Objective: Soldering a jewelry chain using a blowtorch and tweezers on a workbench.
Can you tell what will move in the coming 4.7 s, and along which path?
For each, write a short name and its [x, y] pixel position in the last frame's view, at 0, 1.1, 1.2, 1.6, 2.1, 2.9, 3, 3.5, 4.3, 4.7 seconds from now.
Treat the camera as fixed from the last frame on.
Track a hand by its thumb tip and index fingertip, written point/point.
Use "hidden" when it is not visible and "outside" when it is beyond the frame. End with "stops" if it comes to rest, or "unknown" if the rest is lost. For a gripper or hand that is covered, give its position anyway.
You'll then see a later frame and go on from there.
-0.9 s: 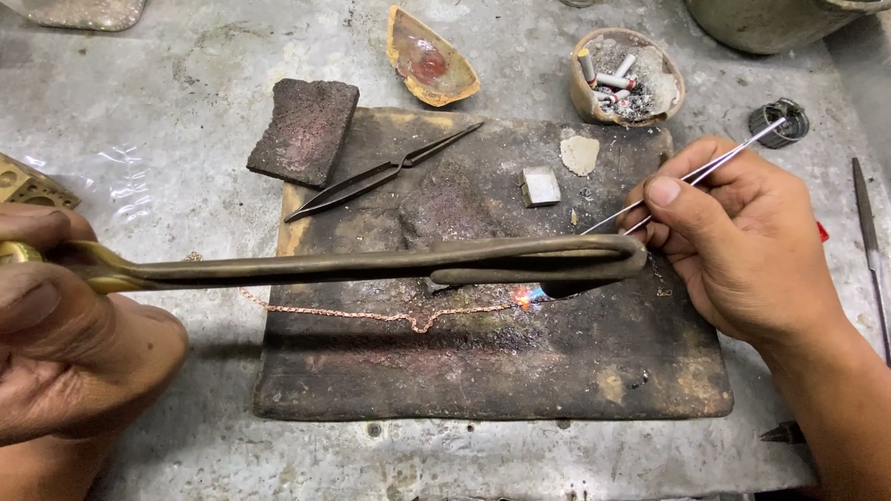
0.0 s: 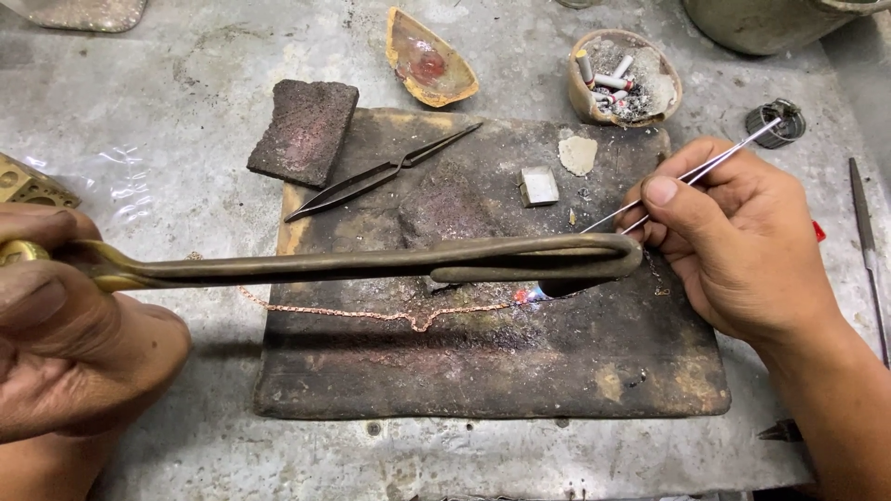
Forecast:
left hand: [20, 288]/[51, 284] [25, 292]/[57, 288] [24, 292]/[67, 269] [28, 270]/[79, 229] [40, 269]/[86, 230] [65, 262]/[93, 221] [68, 261]/[93, 221] [81, 255]/[95, 220] [91, 240]/[117, 223] [85, 247]/[111, 229]

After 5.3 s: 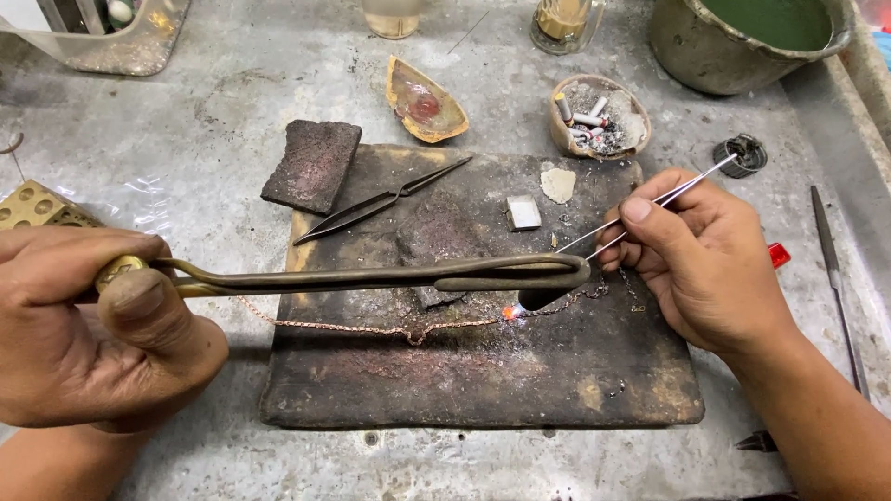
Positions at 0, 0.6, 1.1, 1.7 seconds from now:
brass blowtorch: [345, 280] [343, 280] [343, 278] [284, 237]
silver tweezers: [653, 206] [651, 206] [653, 204] [692, 195]
left hand: [143, 262]/[146, 242] [141, 262]/[147, 242] [142, 263]/[143, 243] [32, 237]/[71, 233]
right hand: [629, 206]/[630, 215] [628, 206]/[630, 215] [629, 205]/[628, 215] [711, 178]/[684, 186]

